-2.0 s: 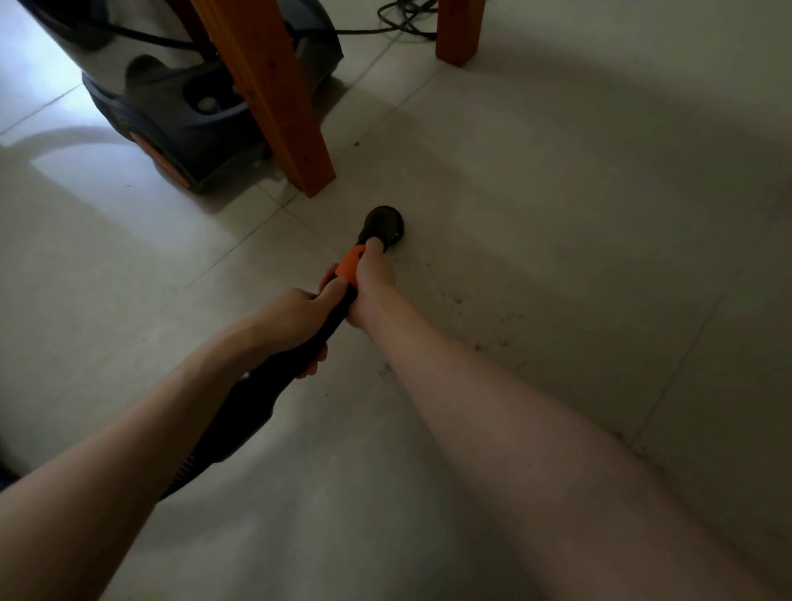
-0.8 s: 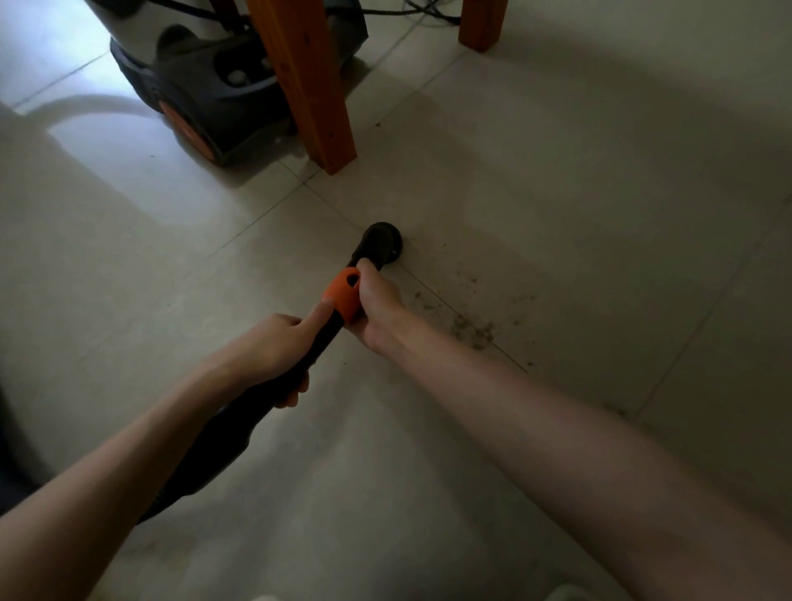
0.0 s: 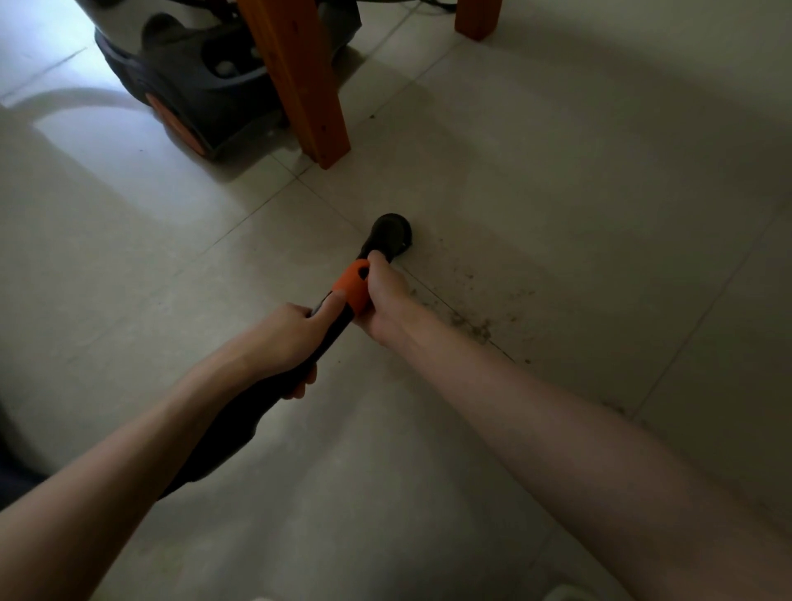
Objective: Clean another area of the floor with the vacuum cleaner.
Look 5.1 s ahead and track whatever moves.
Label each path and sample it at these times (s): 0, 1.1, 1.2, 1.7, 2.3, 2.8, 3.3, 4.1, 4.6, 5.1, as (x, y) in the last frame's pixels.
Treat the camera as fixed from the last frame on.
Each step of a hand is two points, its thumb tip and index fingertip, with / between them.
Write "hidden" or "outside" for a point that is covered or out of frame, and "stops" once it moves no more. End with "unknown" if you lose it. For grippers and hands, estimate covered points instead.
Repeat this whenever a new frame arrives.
black vacuum hose wand with orange collar and round brush: (334, 327) (326, 350) (328, 350) (342, 342) (385, 310) (280, 349) (202, 439) (197, 428) (195, 470) (216, 427)
left hand: (350, 291)/(327, 352) (344, 308)/(336, 344) (345, 309)/(336, 344) (365, 302)/(350, 338) (409, 272)/(387, 311) (293, 295)/(295, 334) (230, 383)/(207, 441) (208, 376)/(191, 436) (222, 420)/(196, 474) (228, 378)/(211, 433)
right hand: (362, 257)/(353, 274) (351, 269)/(346, 292) (355, 270)/(350, 292) (374, 266)/(365, 286) (419, 238)/(406, 263) (316, 256)/(316, 272) (260, 353)/(257, 368) (235, 342)/(228, 354) (259, 389)/(253, 399) (256, 339)/(250, 350)

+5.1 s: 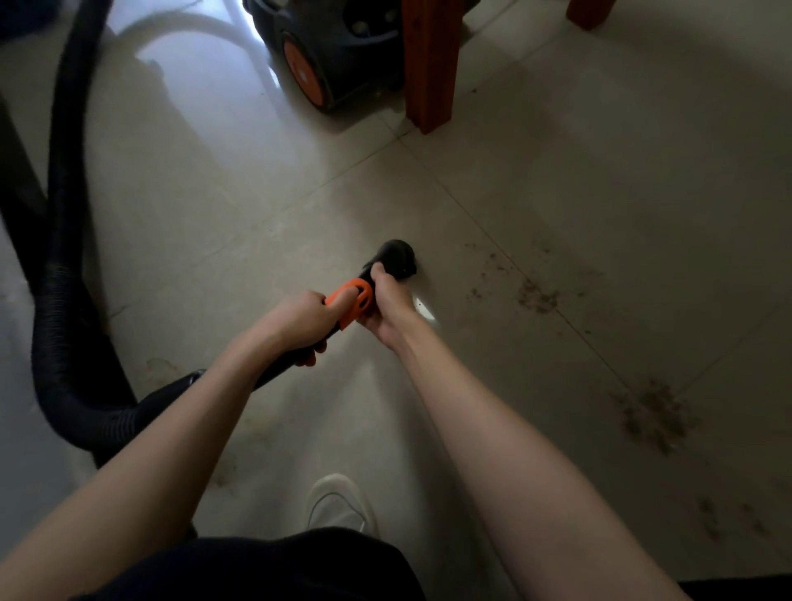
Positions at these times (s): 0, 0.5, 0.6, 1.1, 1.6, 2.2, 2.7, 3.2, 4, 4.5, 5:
black vacuum hose wand with orange collar and round brush: (333, 328) (312, 312) (314, 316) (314, 357) (338, 365) (386, 357) (395, 304) (400, 295) (420, 318) (438, 289) (440, 304)
left hand: (358, 287)/(335, 329) (335, 264)/(317, 312) (338, 269)/(319, 317) (349, 319)/(325, 352) (375, 329)/(345, 359) (420, 324)/(396, 355) (441, 267)/(405, 299) (447, 257)/(408, 293) (472, 280)/(426, 315) (488, 256)/(446, 290) (495, 269)/(450, 302)
right hand: (367, 267)/(356, 277) (343, 243)/(338, 265) (344, 248)/(339, 268) (363, 302)/(359, 315) (388, 311)/(378, 322) (434, 300)/(417, 313) (443, 249)/(424, 268) (447, 249)/(429, 263) (476, 269)/(450, 286) (492, 243)/(464, 262) (496, 257)/(463, 274)

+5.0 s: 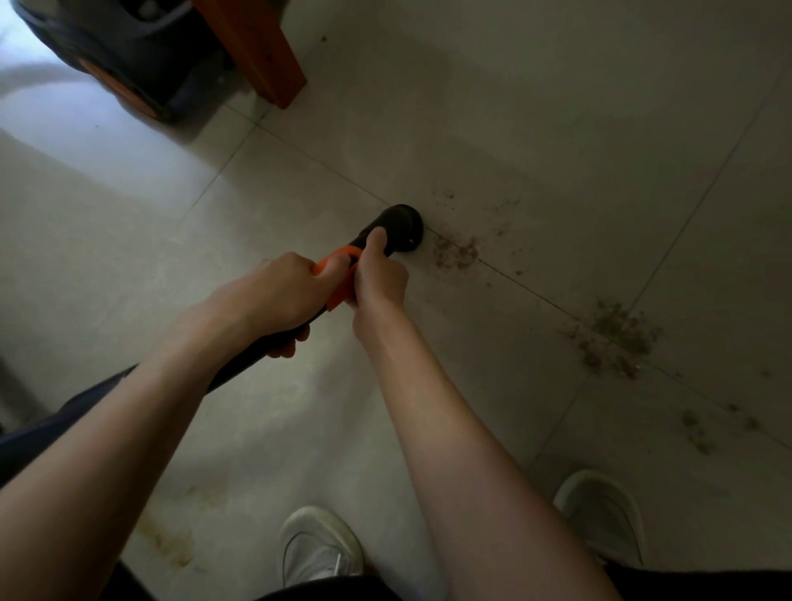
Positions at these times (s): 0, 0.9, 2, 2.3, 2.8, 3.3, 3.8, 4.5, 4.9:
black vacuum hose wand with orange collar and round brush: (322, 310) (350, 249) (381, 245) (396, 254) (417, 260) (383, 270) (331, 311) (339, 305) (360, 277)
left hand: (359, 253)/(326, 307) (391, 196)/(352, 246) (429, 201)/(379, 248) (447, 210)/(400, 251) (472, 214)/(422, 254) (428, 224)/(384, 265) (369, 266)/(337, 303) (375, 258)/(344, 300) (398, 229)/(361, 271)
right hand: (371, 233)/(351, 261) (399, 178)/(377, 206) (439, 186)/(419, 207) (456, 191)/(434, 211) (476, 196)/(453, 214) (441, 202)/(420, 227) (388, 243)/(372, 261) (392, 235)/(379, 255) (411, 206)/(399, 228)

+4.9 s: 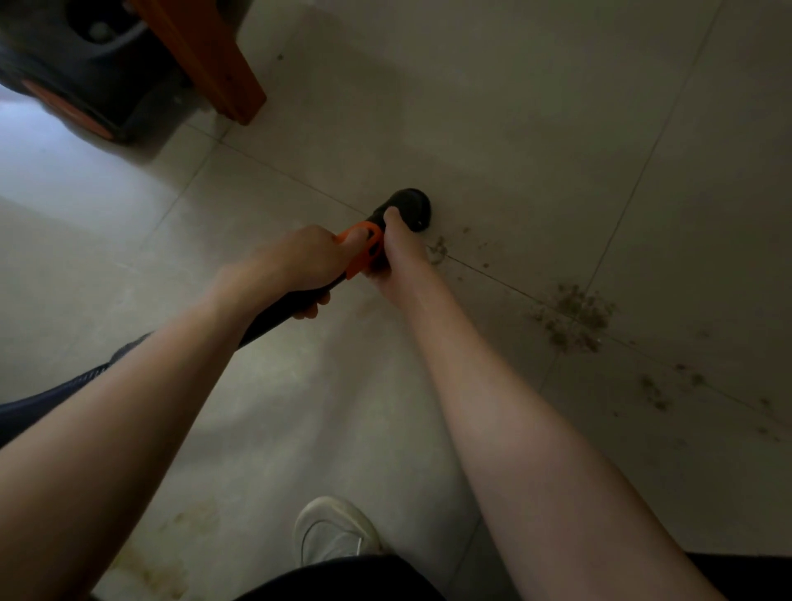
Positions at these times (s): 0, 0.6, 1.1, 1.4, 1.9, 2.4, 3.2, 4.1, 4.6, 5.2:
black vacuum hose wand with orange collar and round brush: (339, 279) (303, 332) (288, 354) (312, 368) (354, 339) (374, 303) (416, 306) (393, 354) (392, 359) (424, 358)
left hand: (374, 229)/(341, 273) (343, 284)/(314, 326) (336, 316)/(296, 354) (355, 326)/(313, 366) (393, 291)/(356, 335) (415, 257)/(377, 299) (458, 264)/(413, 303) (446, 316)/(404, 343) (448, 303)/(418, 349) (488, 307)/(446, 350)
right hand: (382, 208)/(371, 231) (354, 261)/(341, 280) (351, 289)/(335, 304) (365, 300)/(348, 312) (403, 265)/(384, 282) (422, 233)/(404, 254) (471, 245)/(448, 259) (452, 285)/(428, 301) (449, 285)/(430, 302) (486, 275)/(455, 295)

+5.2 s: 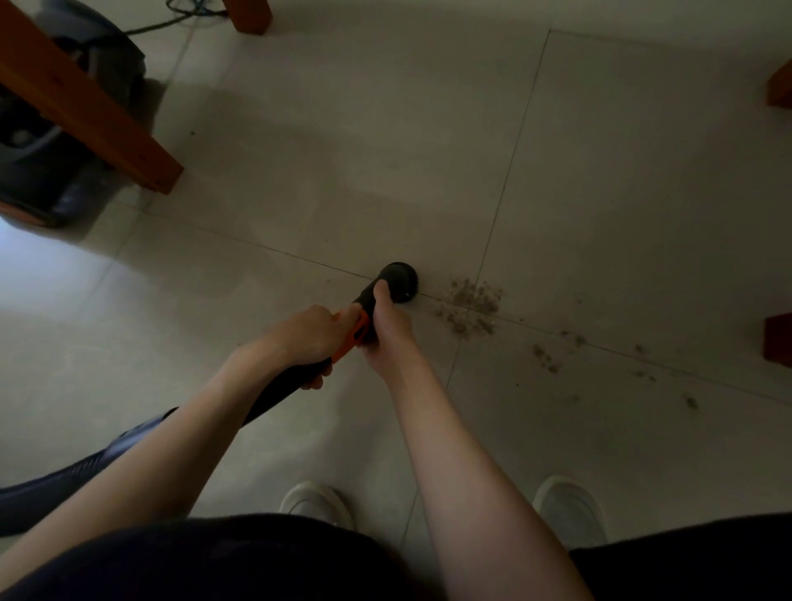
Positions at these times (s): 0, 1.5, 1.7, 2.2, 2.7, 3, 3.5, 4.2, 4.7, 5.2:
black vacuum hose wand with orange collar and round brush: (327, 362) (341, 394) (348, 393) (385, 397) (375, 397) (345, 380) (354, 353) (392, 353) (417, 362) (402, 308)
left hand: (362, 306)/(341, 351) (387, 340)/(362, 379) (401, 341)/(374, 378) (440, 350)/(404, 384) (427, 346)/(390, 384) (387, 329)/(357, 373) (397, 304)/(372, 345) (443, 306)/(408, 344) (471, 317)/(433, 353) (447, 260)/(417, 297)
right hand: (374, 283)/(357, 305) (401, 313)/(378, 337) (413, 317)/(395, 339) (452, 323)/(428, 340) (437, 318)/(411, 333) (396, 297)/(380, 322) (409, 277)/(389, 303) (452, 283)/(428, 306) (482, 296)/(455, 315) (452, 233)/(426, 257)

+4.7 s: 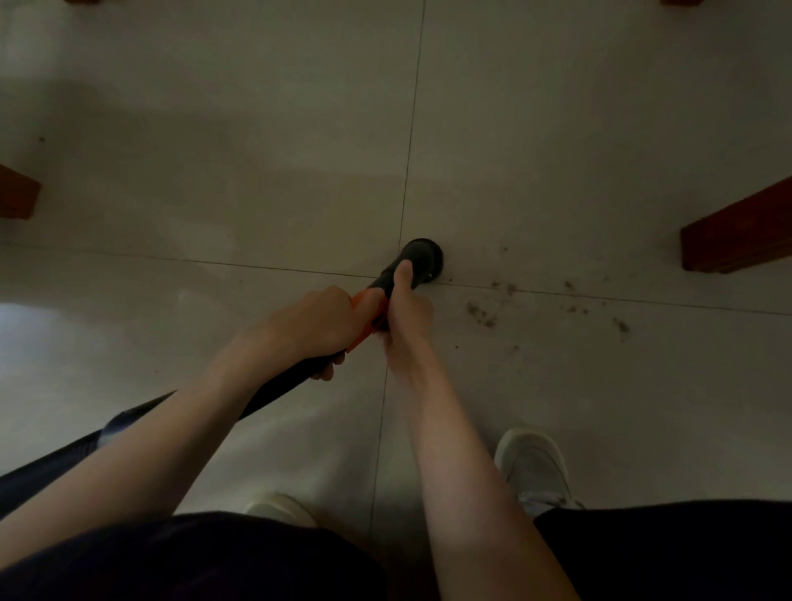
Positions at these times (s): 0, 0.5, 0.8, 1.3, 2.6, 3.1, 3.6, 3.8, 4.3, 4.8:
black vacuum hose wand with orange collar and round brush: (340, 352) (315, 297) (345, 287) (317, 357) (375, 385) (399, 337) (405, 320) (379, 359) (315, 420) (365, 427)
left hand: (383, 293)/(354, 340) (347, 236)/(324, 283) (384, 227)/(356, 271) (367, 309)/(337, 340) (447, 337)/(420, 370) (468, 286)/(433, 324) (478, 269)/(437, 307) (445, 310)/(416, 345) (399, 366)/(361, 397) (451, 385)/(406, 417)
right hand: (398, 266)/(376, 292) (354, 204)/(337, 234) (399, 199)/(376, 228) (396, 281)/(379, 296) (458, 316)/(434, 327) (473, 259)/(440, 278) (477, 243)/(447, 266) (453, 280)/(425, 301) (417, 330)/(397, 345) (471, 347)/(438, 358)

